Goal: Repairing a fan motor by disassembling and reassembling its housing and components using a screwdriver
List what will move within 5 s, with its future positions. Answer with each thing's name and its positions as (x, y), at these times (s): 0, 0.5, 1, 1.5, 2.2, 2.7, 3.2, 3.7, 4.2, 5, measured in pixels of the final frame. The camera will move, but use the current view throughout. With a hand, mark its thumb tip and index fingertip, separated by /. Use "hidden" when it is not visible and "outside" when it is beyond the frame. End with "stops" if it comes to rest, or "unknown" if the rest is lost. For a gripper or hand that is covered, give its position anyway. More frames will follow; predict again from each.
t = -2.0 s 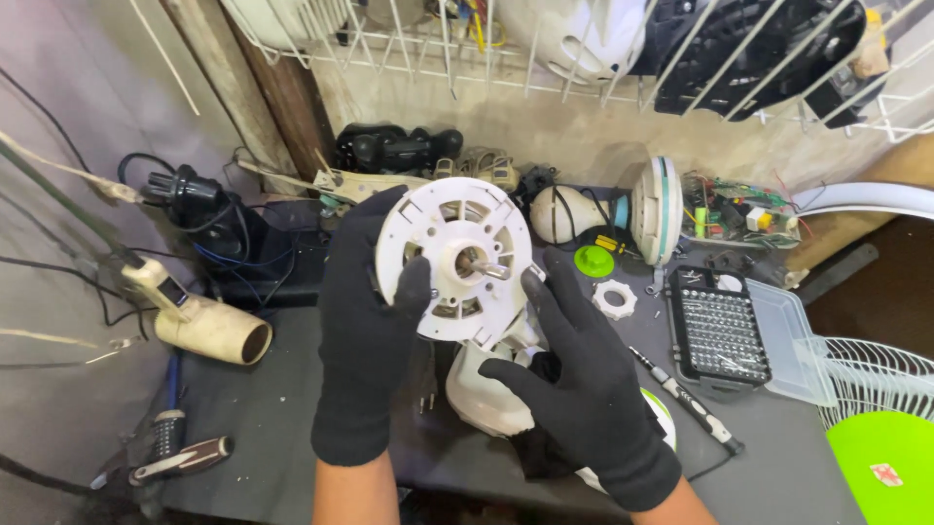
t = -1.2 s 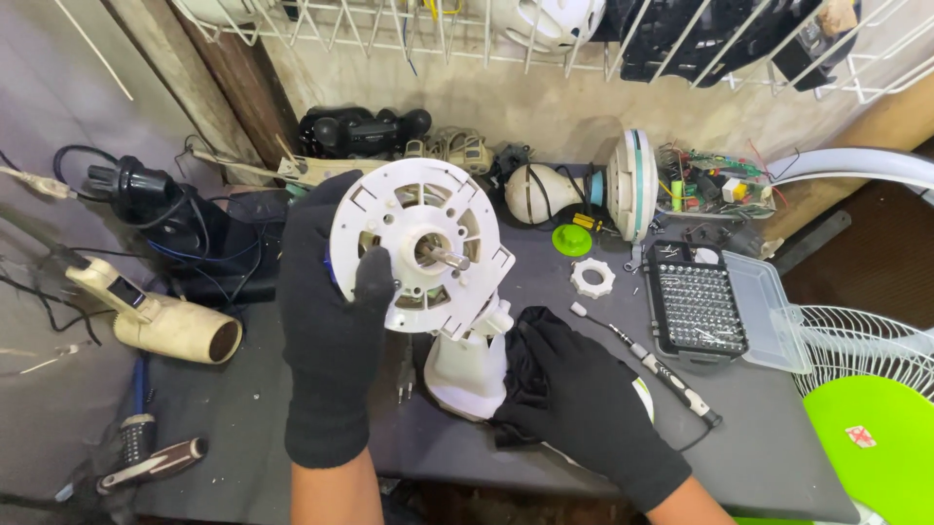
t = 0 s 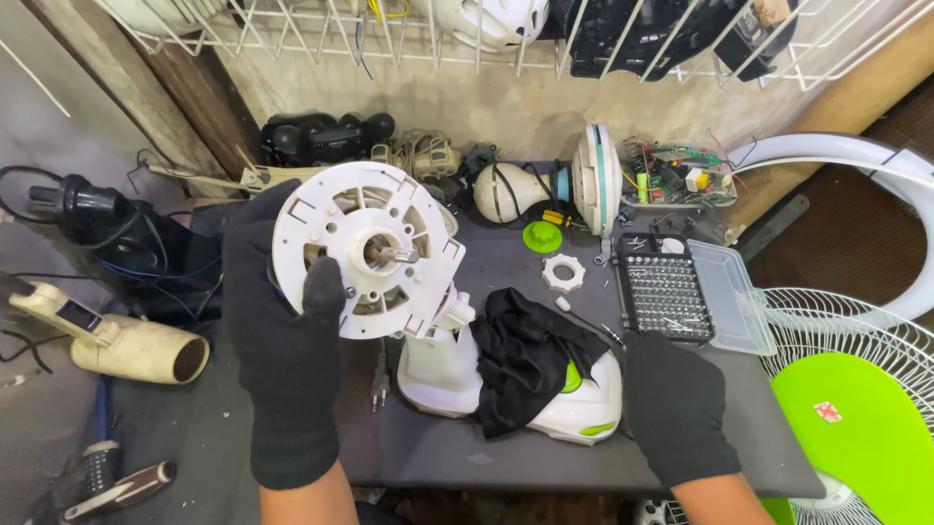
black and white precision screwdriver: (636, 357) (644, 368) (634, 342) (596, 282) (410, 322) (398, 323) (400, 316) (346, 326) (346, 328) (272, 345)
white fan body with metal motor: (441, 354) (443, 355) (450, 351) (434, 352) (413, 355) (400, 357) (400, 356) (398, 358) stops
right hand: (634, 351)/(625, 341) (651, 358)/(641, 355) (622, 345)/(640, 353) (607, 298)/(612, 263) (506, 332)/(517, 287) (503, 319)/(523, 305) (495, 304)/(517, 289) (476, 305)/(488, 296) (475, 306)/(490, 289) (442, 326)/(462, 303)

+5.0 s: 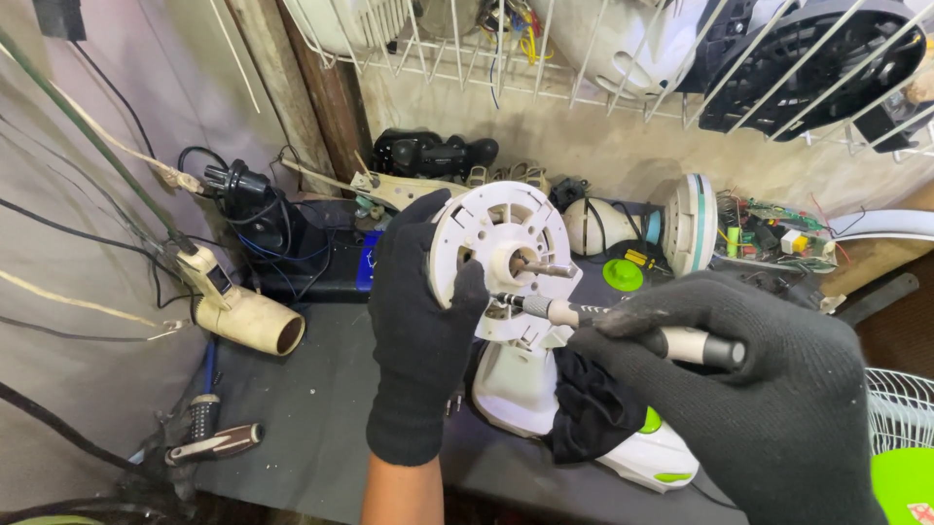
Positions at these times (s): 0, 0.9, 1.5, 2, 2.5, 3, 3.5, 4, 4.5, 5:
black and white precision screwdriver: (613, 324) (614, 322) (613, 325) (596, 317) (594, 324) (587, 325) (583, 320) (580, 323) (558, 316) (581, 319)
left hand: (473, 261)/(457, 239) (470, 261)/(456, 233) (472, 262)/(457, 240) (469, 262)/(455, 240) (466, 265)/(454, 238) (470, 261)/(457, 235) (470, 260)/(459, 236) (466, 257)/(453, 220) (465, 260)/(454, 232) (468, 263)/(458, 235)
right hand: (584, 342)/(610, 323) (591, 328)/(616, 318) (585, 345)/(618, 310) (572, 334)/(591, 307) (580, 328)/(574, 308) (584, 351)/(580, 310) (569, 345)/(566, 282) (567, 336)/(559, 310) (567, 321)/(562, 301) (571, 322)/(569, 284)

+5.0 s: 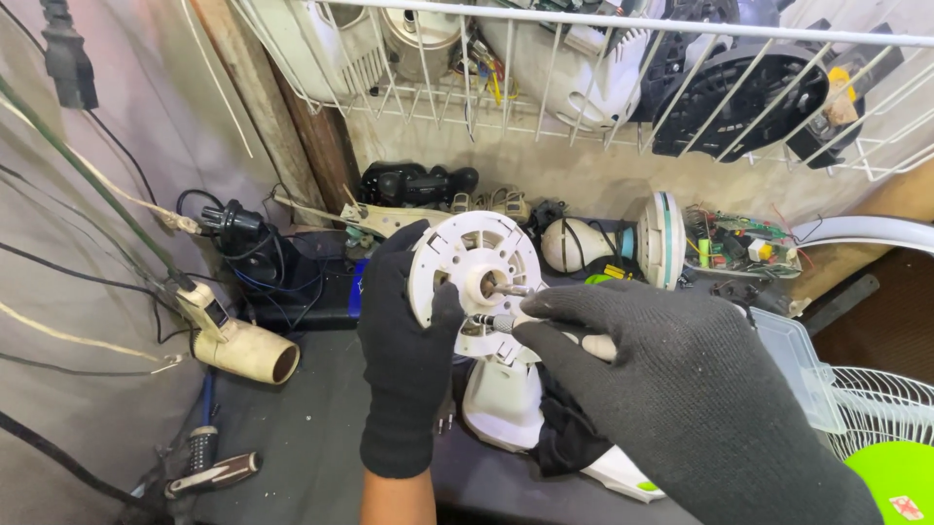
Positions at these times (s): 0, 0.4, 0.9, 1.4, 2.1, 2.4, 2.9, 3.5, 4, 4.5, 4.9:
round white motor front cover: (476, 283) (476, 283) (477, 285) (473, 289) (474, 286) (474, 287) (479, 285) (479, 289) (498, 288) (531, 286) (583, 256)
black and white precision screwdriver: (540, 331) (540, 335) (548, 335) (551, 337) (557, 329) (541, 332) (596, 295) (624, 270) (637, 270) (686, 270) (680, 298)
left hand: (444, 285)/(435, 261) (442, 286)/(434, 268) (441, 281)/(423, 271) (429, 278)/(434, 260) (439, 275)/(428, 293) (434, 276)/(427, 301) (440, 277)/(431, 300) (408, 273)/(419, 272) (373, 283)/(405, 230) (390, 287)/(402, 245) (398, 286)/(404, 248)
right hand: (531, 334)/(529, 301) (531, 343)/(528, 320) (540, 342)/(534, 315) (547, 345)/(552, 310) (600, 328)/(566, 347) (546, 338)/(556, 375) (533, 315)/(560, 263) (541, 289)/(562, 311) (575, 329)/(556, 294) (583, 330)/(584, 290) (585, 327)/(595, 277)

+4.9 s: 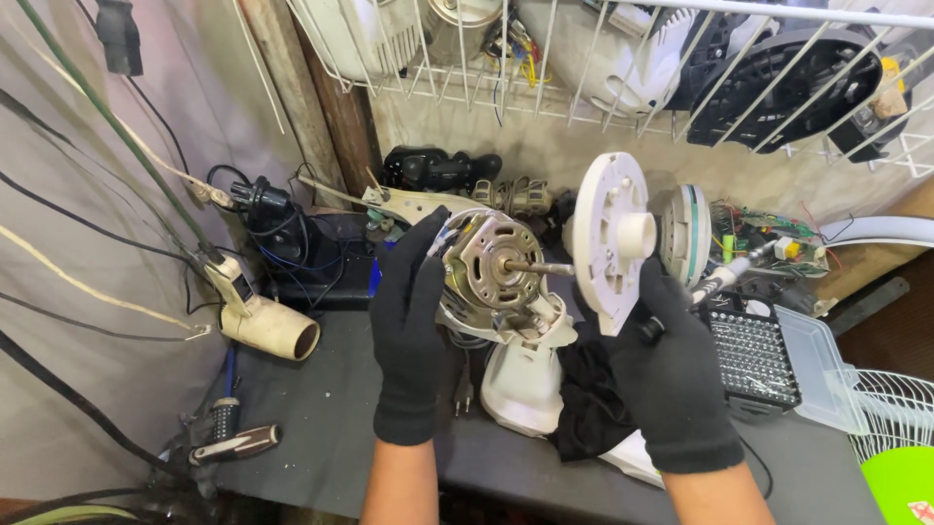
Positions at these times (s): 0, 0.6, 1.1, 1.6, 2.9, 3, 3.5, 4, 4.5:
round white motor front cover: (613, 241) (582, 230) (571, 233) (574, 231) (589, 247) (593, 253) (595, 272) (619, 272) (636, 269)
black and white precision screwdriver: (712, 286) (636, 261) (627, 260) (633, 256) (648, 276) (654, 282) (659, 299) (680, 304) (730, 297)
white vented rear motor housing: (457, 321) (438, 300) (444, 311) (444, 308) (428, 301) (425, 302) (410, 311) (425, 320) (431, 324)
left hand: (432, 261)/(438, 224) (479, 312)/(436, 219) (531, 310)/(405, 237) (510, 322)/(406, 257) (465, 345)/(371, 249) (474, 344)/(357, 248) (450, 336)/(347, 239) (463, 317)/(390, 247) (418, 305)/(389, 256)
right hand: (611, 312)/(624, 262) (568, 288)/(576, 248) (567, 297)/(571, 258) (565, 303)/(579, 248) (580, 308)/(582, 267) (582, 313)/(585, 270) (597, 325)/(594, 280) (617, 334)/(608, 283) (642, 332)/(637, 278)

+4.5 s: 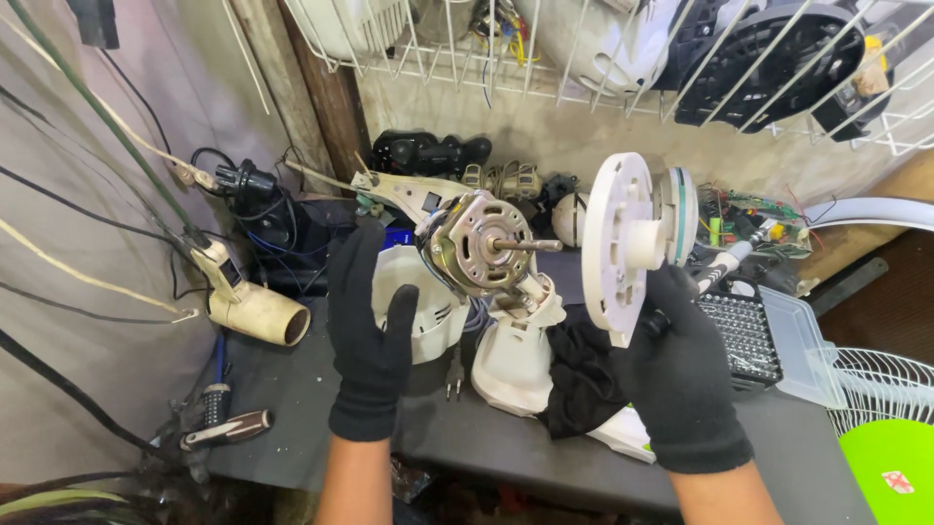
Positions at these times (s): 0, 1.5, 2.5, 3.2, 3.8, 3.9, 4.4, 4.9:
round white motor front cover: (622, 248) (509, 247) (492, 246) (508, 250) (507, 250) (505, 252) (502, 248) (495, 247)
black and white precision screwdriver: (712, 274) (675, 244) (649, 238) (660, 235) (665, 237) (664, 240) (657, 237) (651, 241)
white vented rear motor housing: (417, 302) (391, 272) stops
left hand: (405, 286)/(375, 237) (473, 288)/(452, 296) (467, 279)/(455, 299) (470, 283)/(468, 311) (491, 287)/(466, 325) (490, 287)/(465, 326) (486, 279)/(465, 319) (449, 274)/(439, 322)
right hand: (627, 311)/(622, 257) (576, 253)/(613, 287) (552, 248)/(580, 284) (563, 234)/(598, 279) (572, 251)/(612, 284) (570, 252)/(608, 286) (564, 249)/(609, 288) (556, 250)/(592, 291)

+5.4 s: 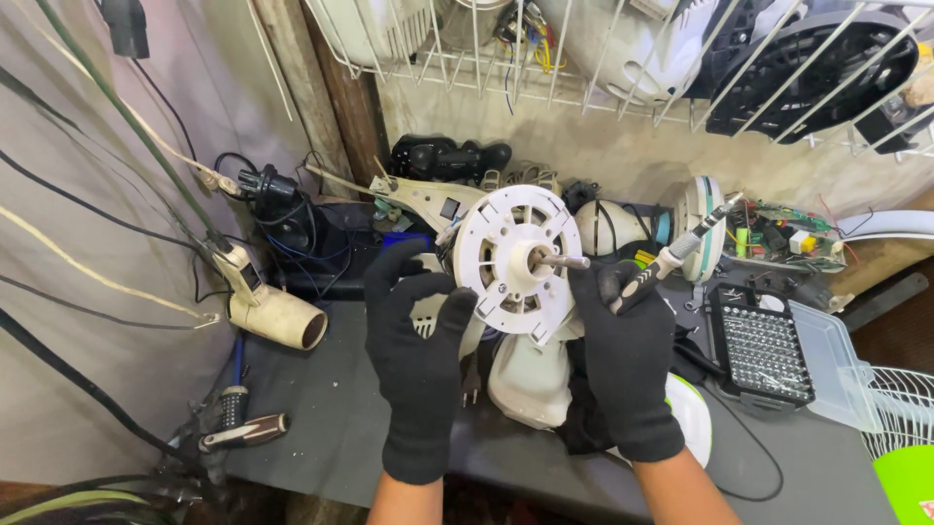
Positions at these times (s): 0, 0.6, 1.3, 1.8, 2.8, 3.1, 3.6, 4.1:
black and white precision screwdriver: (668, 258) (665, 259) (653, 261) (633, 325) (596, 317) (599, 317) (590, 311) (575, 310)
left hand: (467, 279)/(451, 282) (483, 294)/(459, 333) (486, 287)/(466, 332) (484, 287)/(474, 318) (483, 288)/(476, 321) (483, 286)/(477, 319) (480, 287)/(472, 318) (481, 286)/(472, 325)
right hand: (576, 261)/(604, 305) (577, 266)/(606, 316) (575, 277)/(601, 310) (647, 330)/(647, 322) (588, 322)/(599, 301) (592, 317)/(600, 293) (582, 312)/(594, 293) (574, 313)/(591, 308)

